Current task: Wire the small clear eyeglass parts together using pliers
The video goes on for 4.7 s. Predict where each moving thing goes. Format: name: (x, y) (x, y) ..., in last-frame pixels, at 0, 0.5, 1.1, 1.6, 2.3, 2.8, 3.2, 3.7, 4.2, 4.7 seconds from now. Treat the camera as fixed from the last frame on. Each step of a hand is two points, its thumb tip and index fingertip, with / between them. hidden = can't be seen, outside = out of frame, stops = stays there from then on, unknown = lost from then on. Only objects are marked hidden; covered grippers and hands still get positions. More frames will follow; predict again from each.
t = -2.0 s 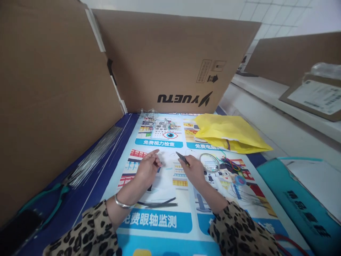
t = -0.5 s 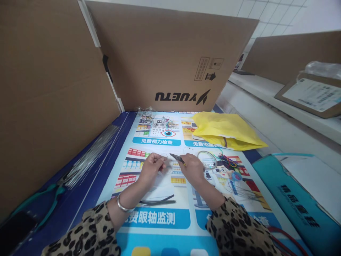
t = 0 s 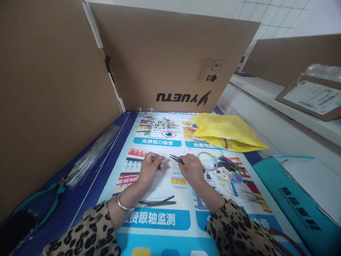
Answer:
left hand: (163, 157)/(160, 158) (160, 155)/(157, 157) (166, 158)/(161, 158) (165, 157)/(160, 158) (165, 158)/(162, 158) (167, 159)/(166, 158) (167, 161)/(168, 166) (167, 162)/(167, 165) (164, 158)/(165, 161) (167, 160)/(168, 163)

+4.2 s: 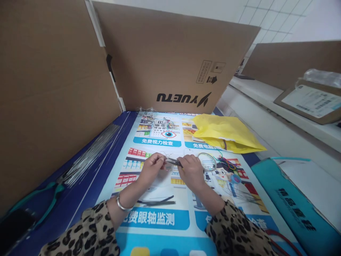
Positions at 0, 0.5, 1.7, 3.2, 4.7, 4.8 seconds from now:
left hand: (165, 158)/(166, 161) (167, 160)/(168, 163) (166, 162)/(167, 167) (167, 161)/(166, 168) (166, 162)/(163, 169) (167, 162)/(163, 170)
right hand: (180, 164)/(178, 161) (181, 162)/(179, 158) (181, 164)/(182, 166) stops

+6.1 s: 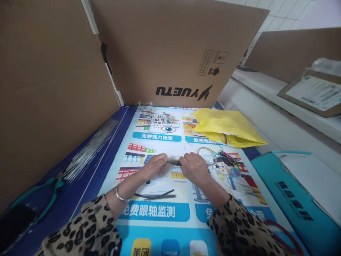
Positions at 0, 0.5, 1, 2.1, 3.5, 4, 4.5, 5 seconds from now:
left hand: (168, 158)/(164, 165) (168, 157)/(165, 165) (169, 158)/(168, 163) (167, 157)/(167, 164) (167, 159)/(169, 163) (167, 161)/(169, 164) (163, 154)/(166, 160) (160, 151)/(161, 155)
right hand: (183, 161)/(183, 164) (180, 164)/(181, 165) (176, 165)/(180, 168) (182, 163)/(182, 163) (175, 165)/(178, 168) (177, 164)/(177, 165) (178, 162)/(179, 163) (178, 161)/(180, 162)

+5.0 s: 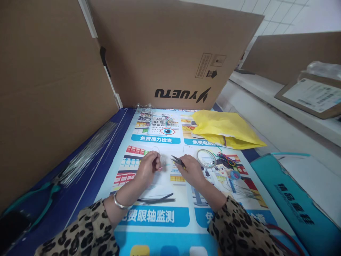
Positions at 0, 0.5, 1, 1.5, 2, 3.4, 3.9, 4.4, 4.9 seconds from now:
small clear round lens piece with wire: (162, 162) (165, 165) (167, 166) (170, 169) (171, 170) (173, 169) (174, 169) stops
left hand: (159, 154)/(160, 158) (162, 156)/(163, 160) (165, 159)/(165, 164) (165, 157)/(169, 167) (168, 158)/(170, 168) (171, 162)/(171, 166) (173, 166)/(171, 169) (175, 167)/(173, 173) (177, 170)/(174, 174)
right hand: (177, 164)/(179, 165) (169, 170)/(174, 170) (173, 166)/(176, 169) (175, 166)/(175, 166) (175, 164)/(177, 167) stops

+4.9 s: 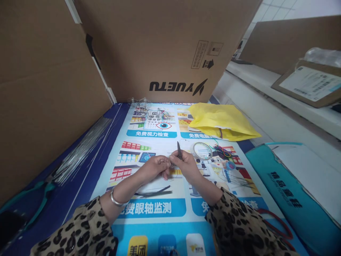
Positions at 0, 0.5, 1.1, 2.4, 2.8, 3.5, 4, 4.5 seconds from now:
small dark needle-nose pliers: (180, 151) (180, 151) (178, 151) (170, 158) (170, 158) (171, 157) stops
small clear round lens piece with wire: (171, 164) (171, 163) (166, 159) (161, 161) (161, 162) (162, 161) stops
left hand: (172, 164)/(170, 168) (170, 163)/(170, 167) (165, 158)/(165, 160) (160, 157)/(163, 160) (159, 157)/(163, 160) (160, 157)/(162, 160) (162, 154)/(162, 156) (161, 154)/(162, 156)
right hand: (171, 156)/(172, 160) (171, 155)/(172, 157) (174, 154)/(172, 154) (179, 157)/(178, 158) (178, 158)/(178, 159) (179, 157)/(177, 156) stops

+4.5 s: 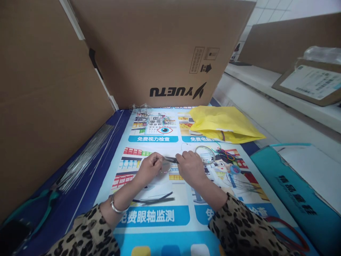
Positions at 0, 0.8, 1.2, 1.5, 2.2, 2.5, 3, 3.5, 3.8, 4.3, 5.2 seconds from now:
small dark needle-nose pliers: (172, 160) (170, 160) (170, 160) (170, 160) (170, 161) (170, 161) (171, 162) (172, 164) (158, 200) (160, 200) (181, 154)
small clear round lens piece with wire: (165, 166) (165, 165) (166, 165) (165, 165) (165, 166) (165, 165) (165, 166) (161, 160) (161, 159) (163, 160) (166, 161)
left hand: (162, 159)/(163, 162) (161, 161)/(161, 162) (161, 161)/(161, 162) (161, 160)/(161, 161) (160, 161)/(161, 163) (162, 160)/(161, 164) (161, 161)/(161, 164) (158, 155)/(159, 156) (157, 154)/(158, 156) (158, 155)/(160, 157) (164, 163)/(163, 153)
right hand: (180, 161)/(179, 159) (179, 162)/(178, 161) (178, 162)/(177, 161) (178, 163)/(177, 162) (178, 164)/(176, 163) (178, 165)/(176, 163) (178, 165)/(176, 164) (170, 170)/(173, 170) (162, 210)/(165, 199) (165, 200)/(167, 199) (177, 159)/(177, 162)

